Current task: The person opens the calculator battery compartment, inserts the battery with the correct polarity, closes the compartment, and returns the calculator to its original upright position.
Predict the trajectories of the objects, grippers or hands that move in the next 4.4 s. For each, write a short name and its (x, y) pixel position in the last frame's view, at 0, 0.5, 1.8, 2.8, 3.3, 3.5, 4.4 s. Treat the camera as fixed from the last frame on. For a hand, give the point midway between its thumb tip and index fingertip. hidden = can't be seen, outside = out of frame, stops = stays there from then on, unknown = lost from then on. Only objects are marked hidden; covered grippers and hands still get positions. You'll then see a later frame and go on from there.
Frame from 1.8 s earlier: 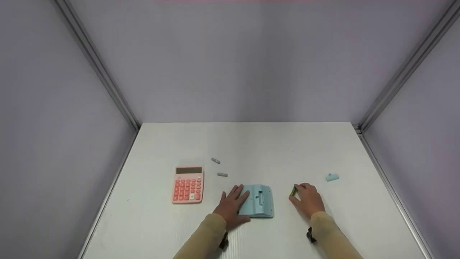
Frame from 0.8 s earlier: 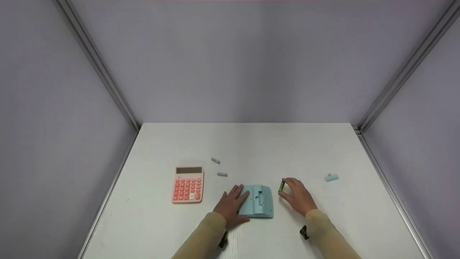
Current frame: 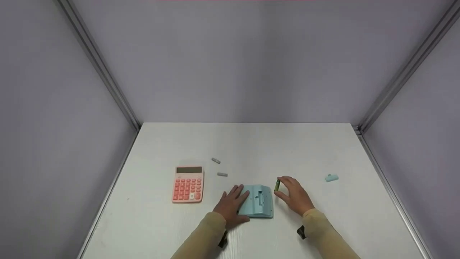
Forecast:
green battery: (277, 185) (273, 186) (261, 200) stops
right hand: (275, 186) (271, 186) (259, 199) stops

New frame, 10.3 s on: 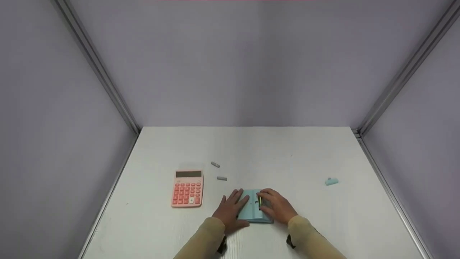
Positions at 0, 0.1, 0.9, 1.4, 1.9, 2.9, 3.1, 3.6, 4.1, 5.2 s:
right hand: (257, 201) (258, 200) (260, 202) (260, 202) (259, 203) (259, 203) (259, 203) (259, 203) (259, 203) (285, 187)

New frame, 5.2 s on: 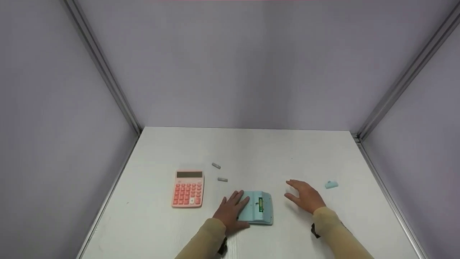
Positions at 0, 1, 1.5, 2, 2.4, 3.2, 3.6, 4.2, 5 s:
light blue battery cover: (331, 185) (331, 185) (331, 185) (330, 186) (330, 186) (328, 184) (322, 175) (304, 170) (275, 184)
right hand: (286, 189) (330, 183) (329, 188) (327, 187) (327, 187) (326, 184) (319, 176) (302, 171) (274, 184)

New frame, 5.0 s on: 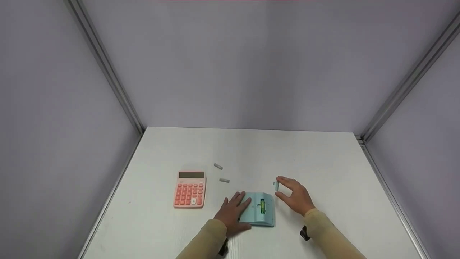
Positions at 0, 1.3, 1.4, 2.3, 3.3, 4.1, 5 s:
light blue battery cover: (277, 186) (264, 206) stops
right hand: (276, 186) (263, 208) (262, 208) (260, 208) (260, 207) (258, 216) (258, 216)

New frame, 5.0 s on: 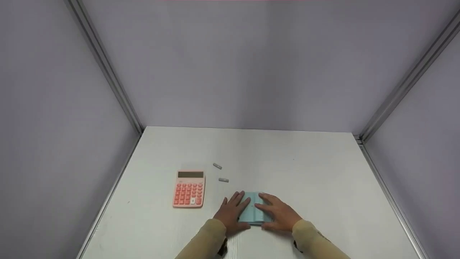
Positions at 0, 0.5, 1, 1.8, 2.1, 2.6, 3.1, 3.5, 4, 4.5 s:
light blue battery cover: (261, 205) (261, 206) (261, 206) (261, 206) (261, 206) (262, 202) (266, 197) (269, 194) hidden hidden
light blue calculator: (254, 209) (254, 209) (254, 209) (254, 209) (257, 209) (258, 205) (262, 200) (264, 197) stops
right hand: (257, 215) (262, 209) stops

